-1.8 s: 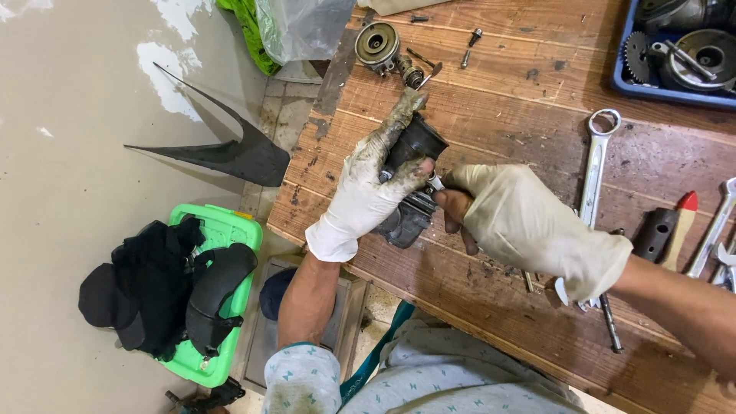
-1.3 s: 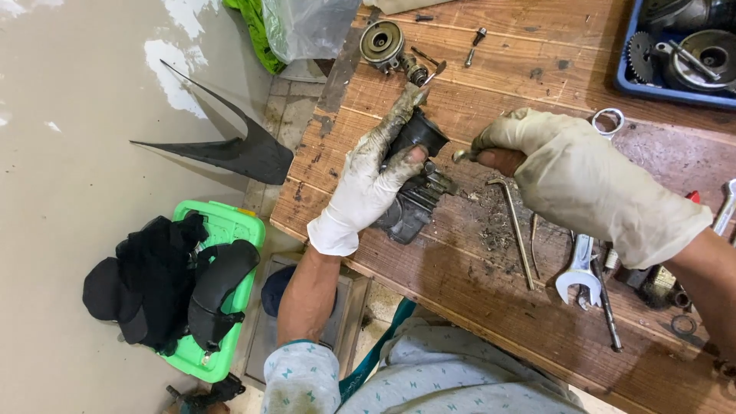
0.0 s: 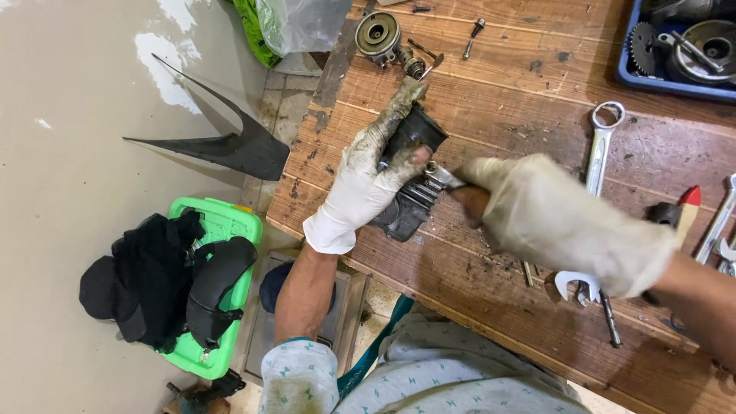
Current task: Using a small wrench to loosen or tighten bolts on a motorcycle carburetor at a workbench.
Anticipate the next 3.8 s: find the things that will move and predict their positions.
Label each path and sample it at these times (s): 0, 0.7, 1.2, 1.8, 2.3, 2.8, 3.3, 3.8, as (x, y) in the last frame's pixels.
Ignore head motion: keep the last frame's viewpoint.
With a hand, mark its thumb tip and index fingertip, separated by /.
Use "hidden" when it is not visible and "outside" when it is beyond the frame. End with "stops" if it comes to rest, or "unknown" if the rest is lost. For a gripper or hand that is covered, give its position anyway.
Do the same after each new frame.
small silver combination wrench: (449, 178) (443, 159) (439, 175) (456, 160) (441, 158) (443, 180) (456, 152) (437, 160)
right hand: (468, 198)/(457, 211) (459, 153)/(470, 160) (454, 190)/(452, 212) (469, 167)/(459, 158) (455, 146)/(445, 152) (454, 202)/(455, 224) (470, 156)/(468, 157) (442, 154)/(439, 153)

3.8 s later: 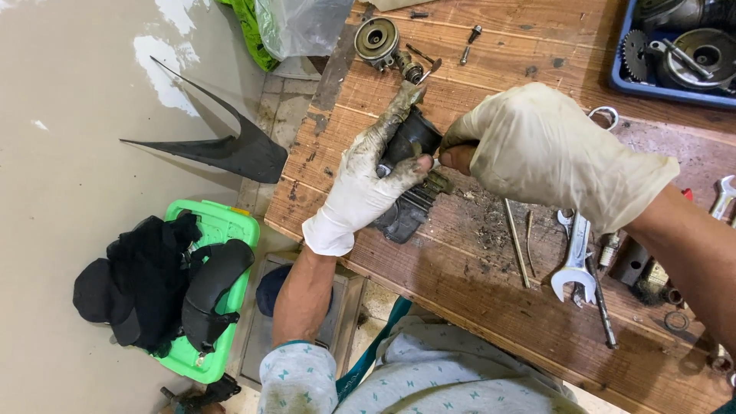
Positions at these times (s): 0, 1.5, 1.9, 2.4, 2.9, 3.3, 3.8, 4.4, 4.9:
small silver combination wrench: (437, 162) (471, 137) (463, 163) (463, 187) (464, 183) (438, 210) (478, 169) (455, 155) (452, 154)
left hand: (428, 159)/(414, 97) (425, 155)/(411, 103) (432, 156)/(417, 93) (435, 157)/(419, 91) (443, 161)/(427, 93) (430, 144)/(416, 101) (419, 149)/(418, 92) (420, 149)/(416, 96) (432, 157)/(419, 93)
right hand: (442, 156)/(439, 155) (473, 127)/(469, 132) (476, 171)/(483, 171) (481, 210)/(478, 180) (477, 200)/(462, 184) (435, 232)/(425, 236) (501, 180)/(486, 166) (478, 148)/(489, 159) (475, 145)/(460, 145)

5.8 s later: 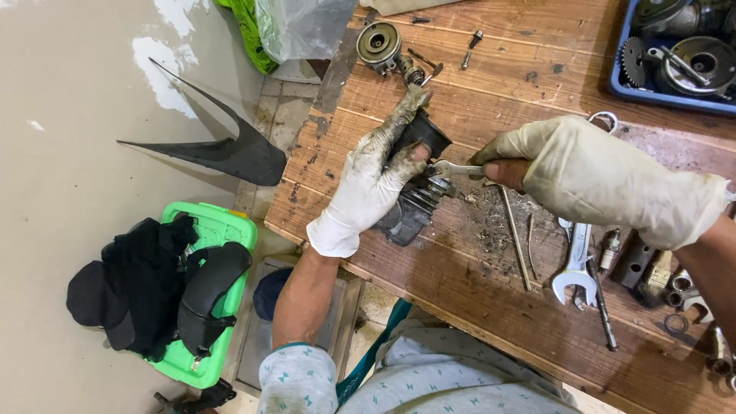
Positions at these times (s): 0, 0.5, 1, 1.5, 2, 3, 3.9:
small silver combination wrench: (463, 170) (458, 167) (465, 192) (462, 168) (450, 192) (451, 170) (457, 170)
left hand: (423, 150)/(422, 96) (437, 161)/(422, 98) (426, 155)/(420, 100) (426, 152)/(422, 97) (434, 156)/(424, 98) (432, 158)/(422, 96) (424, 152)/(423, 98)
right hand: (490, 170)/(476, 174) (477, 168)/(471, 179) (475, 206)/(469, 231) (481, 167)/(465, 166) (453, 198)/(457, 228) (467, 174)/(454, 178) (474, 170)/(480, 181)

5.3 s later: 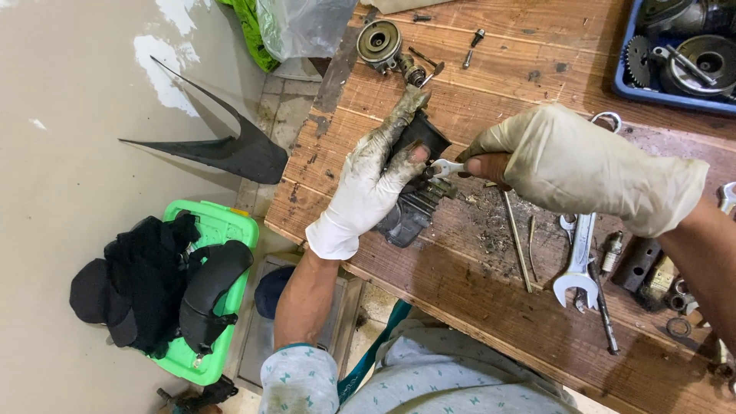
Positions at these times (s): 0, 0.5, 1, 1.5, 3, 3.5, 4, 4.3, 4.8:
small silver combination wrench: (454, 168) (444, 180) (458, 184) (448, 173) (444, 171) (438, 212) (452, 175) (442, 170) (445, 205)
right hand: (469, 162)/(503, 180) (453, 189)/(459, 221) (469, 187)/(469, 214) (461, 170)/(496, 193) (457, 173)/(489, 191) (428, 202)/(433, 234) (460, 180)/(471, 199) (450, 171)/(484, 192) (437, 199)/(442, 239)

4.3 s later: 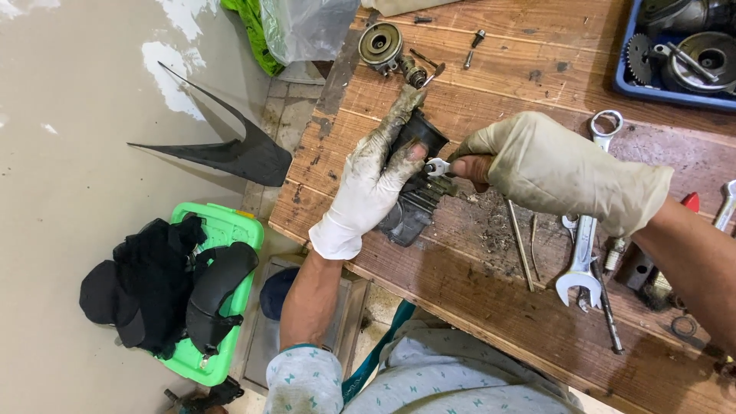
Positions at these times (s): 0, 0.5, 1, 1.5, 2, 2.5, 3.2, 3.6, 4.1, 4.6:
small silver combination wrench: (444, 168) (447, 201) (454, 166) (444, 167) (454, 183) (446, 172) (444, 207) (456, 170) (443, 169) (445, 186)
right hand: (452, 169)/(486, 189) (438, 195)/(443, 235) (463, 168)/(488, 190) (458, 167)/(460, 178) (458, 194)/(460, 224) (460, 174)/(493, 194) (436, 201)/(437, 236) (471, 175)/(481, 197) (456, 169)/(479, 188) (449, 192)/(454, 223)

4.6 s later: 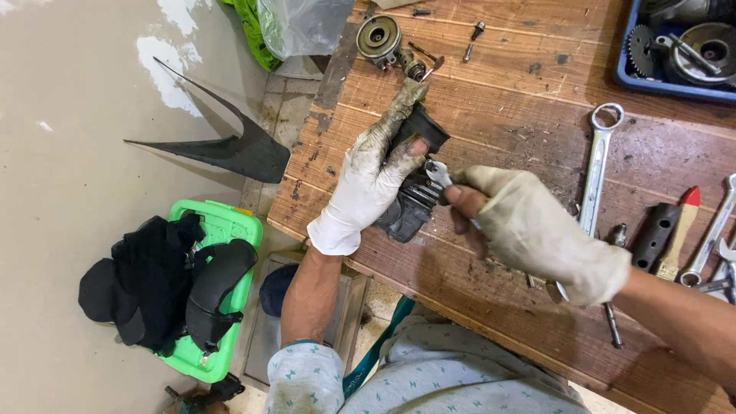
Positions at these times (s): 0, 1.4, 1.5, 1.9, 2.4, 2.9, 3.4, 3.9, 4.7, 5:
small silver combination wrench: (445, 182) (443, 165) (441, 167) (448, 175) (457, 166) (444, 159) (443, 168) (440, 173) (469, 159) (455, 174)
right hand: (449, 189)/(455, 219) (452, 161)/(481, 181) (448, 164)/(465, 192) (461, 181)/(470, 210) (466, 171)/(466, 185) (460, 157)/(484, 167) (455, 169)/(481, 184) (444, 178)/(466, 210) (473, 173)/(479, 204) (469, 177)/(456, 180)

